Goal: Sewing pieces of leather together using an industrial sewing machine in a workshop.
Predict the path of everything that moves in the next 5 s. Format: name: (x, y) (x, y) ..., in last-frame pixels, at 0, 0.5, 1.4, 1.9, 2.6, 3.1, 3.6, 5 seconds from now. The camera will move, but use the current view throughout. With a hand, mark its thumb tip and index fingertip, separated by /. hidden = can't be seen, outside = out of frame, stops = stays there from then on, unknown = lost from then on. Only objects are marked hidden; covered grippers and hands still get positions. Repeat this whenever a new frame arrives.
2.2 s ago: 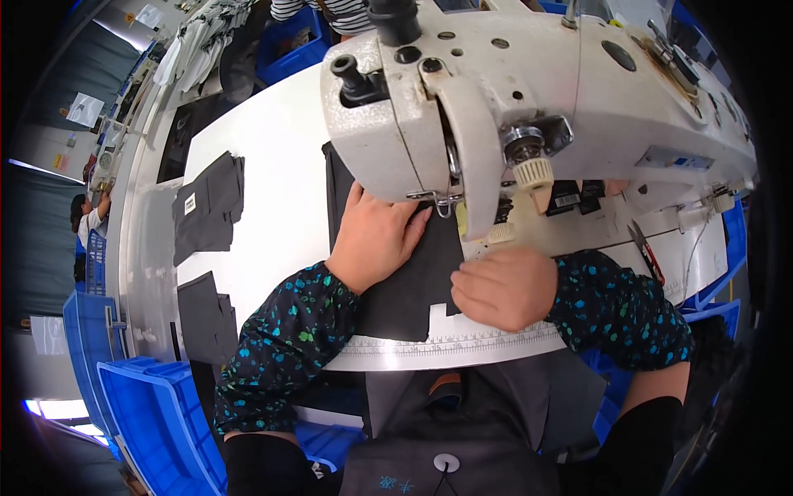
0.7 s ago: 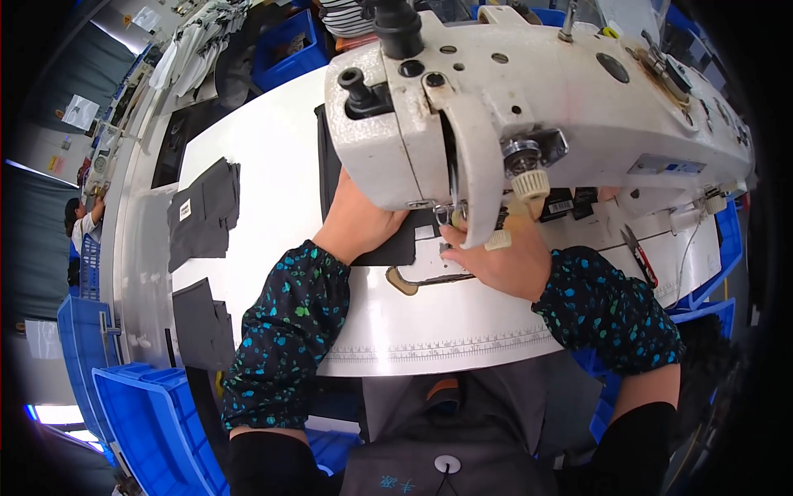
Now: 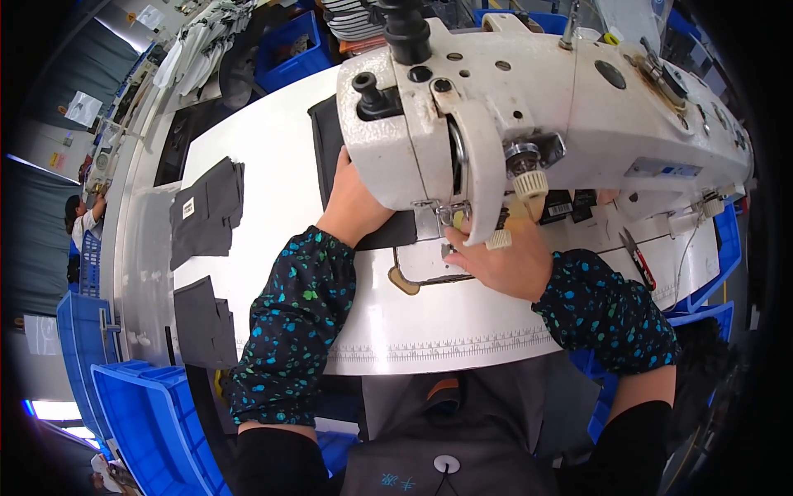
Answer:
dark gray fabric pouch: (374, 192) (338, 268) (357, 267) (356, 261) (357, 256) (357, 253) (353, 236) (354, 234)
left hand: (408, 188)/(415, 158) (390, 234)/(374, 215) (430, 232)/(422, 222) (424, 223)/(419, 208) (415, 222)/(412, 206) (426, 293)/(434, 279) (428, 264)/(430, 254) (420, 278)/(435, 263)
right hand: (451, 263)/(449, 235) (443, 321)/(422, 291) (455, 297)/(445, 282) (460, 279)/(452, 269) (465, 285)/(449, 273) (464, 297)/(456, 287) (463, 265)/(454, 255) (476, 270)/(456, 259)

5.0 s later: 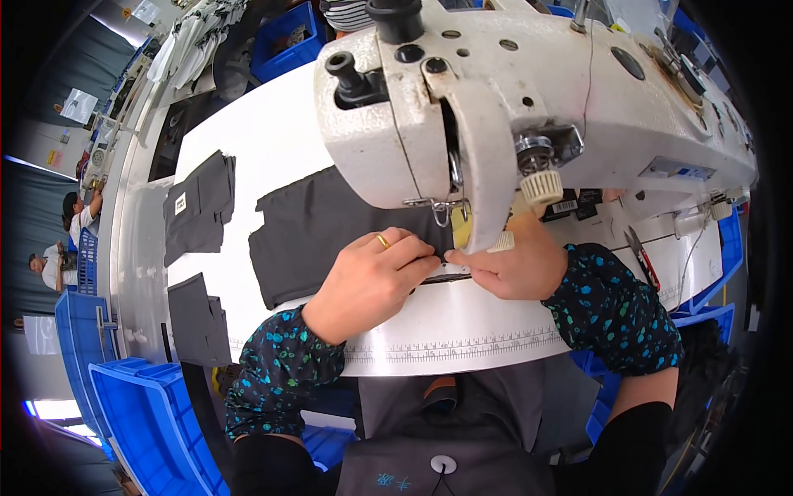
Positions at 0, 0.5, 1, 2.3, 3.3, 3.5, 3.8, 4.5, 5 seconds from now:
dark gray fabric pouch: (347, 229) (344, 229) (336, 207) (334, 199) (362, 273) (353, 310) (376, 313) (361, 361) (365, 355)
left hand: (415, 276)/(432, 261) (416, 277)/(433, 259) (407, 236)/(427, 225) (406, 229)/(426, 217) (374, 328)/(365, 318) (294, 310)/(299, 294) (314, 328)/(299, 280) (354, 315)/(345, 311) (356, 295)/(356, 300)
right hand: (475, 268)/(453, 256) (471, 269)/(451, 257) (463, 235)/(476, 229) (477, 229)/(460, 220) (359, 351)/(360, 302) (415, 323)/(400, 278) (441, 350)/(414, 315) (416, 333)/(429, 314) (426, 329)/(434, 318)

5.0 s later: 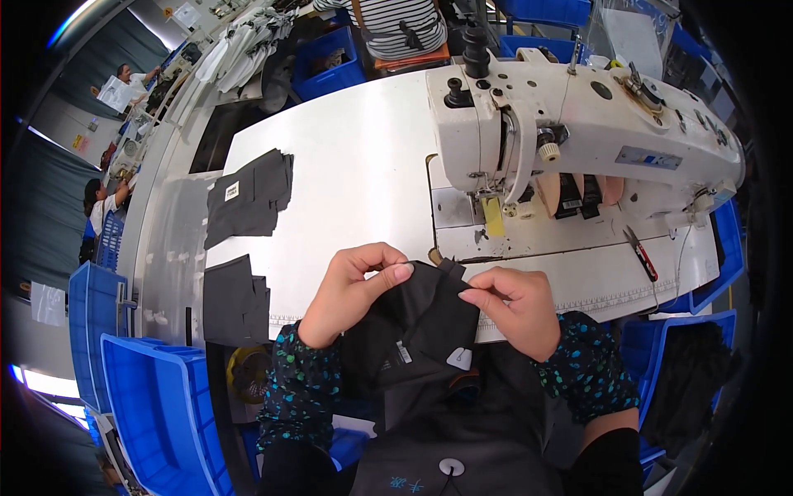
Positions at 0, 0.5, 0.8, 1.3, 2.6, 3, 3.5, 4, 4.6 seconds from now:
dark gray fabric pouch: (411, 322) (398, 319) (415, 256) (418, 255) (416, 211) (404, 231) (398, 223) (388, 203) (386, 217)
left hand: (409, 269)/(406, 275) (413, 261)/(407, 261) (451, 222)/(447, 212) (446, 214)/(448, 196) (453, 242)/(459, 234) (449, 253)/(464, 227) (444, 249)/(463, 229) (440, 210)/(436, 213) (342, 177)/(327, 170)
right hand: (465, 298)/(471, 291) (470, 326)/(451, 311) (476, 285)/(467, 268) (482, 284)/(475, 263) (487, 258)/(479, 245) (475, 288)/(478, 272) (478, 275)/(479, 262) (479, 252)/(481, 249) (481, 255)/(478, 247)

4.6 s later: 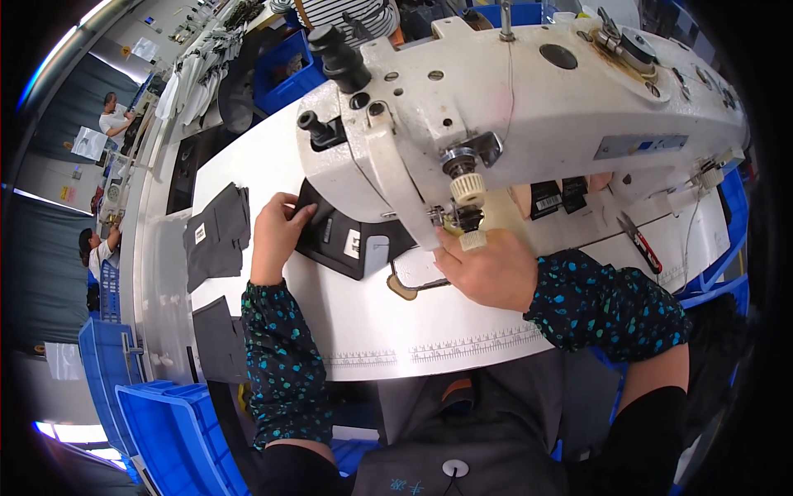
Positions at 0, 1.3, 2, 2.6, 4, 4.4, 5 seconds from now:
dark gray fabric pouch: (353, 233) (372, 297) (347, 319) (370, 328) (371, 291) (376, 284) (375, 271)
left hand: (298, 202)/(284, 196) (364, 319)/(353, 322) (286, 315)/(284, 318) (340, 322)/(335, 324) (412, 245)/(406, 241) (404, 243)/(405, 221) (426, 216)/(430, 197)
right hand: (453, 267)/(449, 259) (415, 314)/(385, 288) (392, 331)/(403, 320) (391, 337)/(400, 326) (437, 312)/(431, 301) (447, 313)/(435, 295) (452, 292)/(443, 277)

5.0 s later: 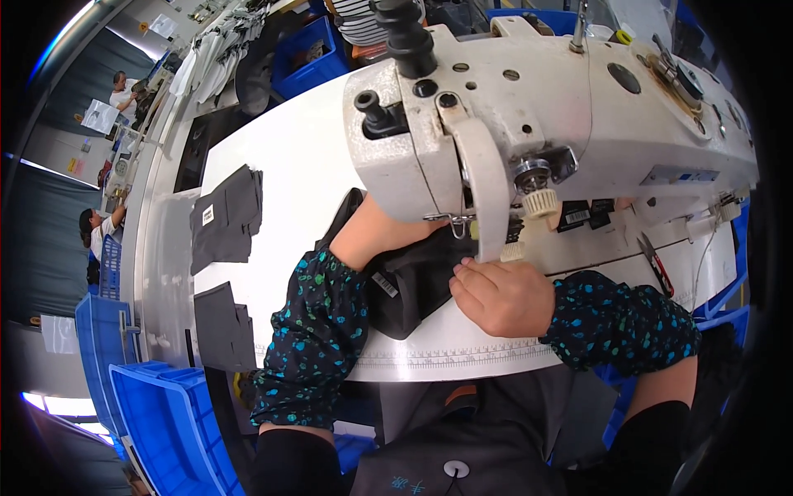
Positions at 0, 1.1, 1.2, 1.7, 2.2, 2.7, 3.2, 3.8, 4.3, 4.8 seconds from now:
dark gray fabric pouch: (396, 267) (385, 249) (385, 246) (380, 223) (377, 204) (371, 212) (371, 302) (469, 340) (662, 339) (700, 369)
left hand: (452, 216)/(458, 197) (441, 275)/(456, 252) (448, 281)/(459, 255) (445, 252)/(449, 229) (439, 226)/(441, 216) (436, 229)/(437, 213) (322, 316)/(316, 292) (376, 286)/(376, 282) (390, 292)/(384, 270) (375, 305)/(376, 283)
right hand: (473, 296)/(466, 279) (475, 301)/(467, 283) (477, 306)/(467, 289) (478, 278)/(471, 261) (479, 272)/(470, 254) (480, 271)/(475, 258) (433, 318)/(428, 299) (537, 366)/(564, 335) (654, 388)/(677, 353) (693, 363)/(705, 371)

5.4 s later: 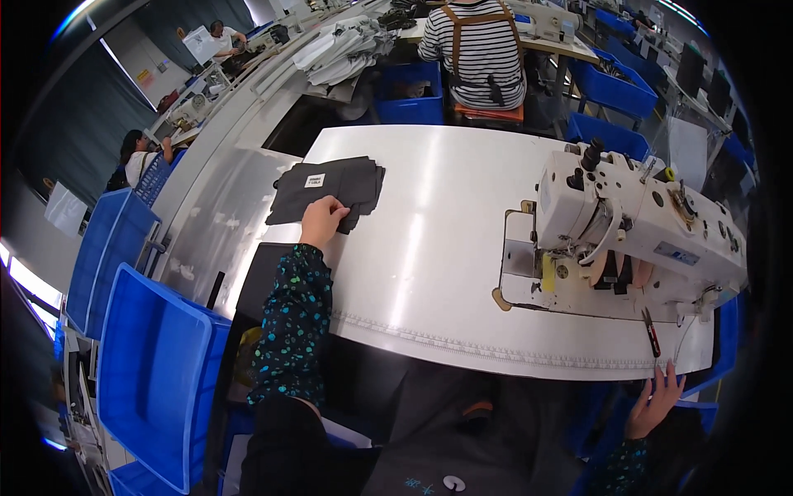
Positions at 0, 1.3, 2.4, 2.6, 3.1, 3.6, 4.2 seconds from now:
dark gray fabric piece with white label: (325, 190) (444, 294) (417, 266) (428, 272) (435, 280) (460, 295) (453, 301)
plain dark gray fabric piece: (263, 283) (283, 284) (442, 331) (459, 329) (464, 328) (461, 329) (468, 335)
left hand: (344, 208)/(337, 207) (304, 276)/(294, 278) (486, 314)/(503, 266) (491, 310)/(493, 293) (496, 306)/(491, 286) (452, 297)/(440, 283) (499, 302)/(502, 290)
right hand: (654, 384)/(662, 369) (505, 317)/(508, 300) (497, 318)/(497, 310) (502, 313)/(518, 295) (509, 307)/(509, 309) (509, 308)/(509, 307) (512, 306)/(512, 302)

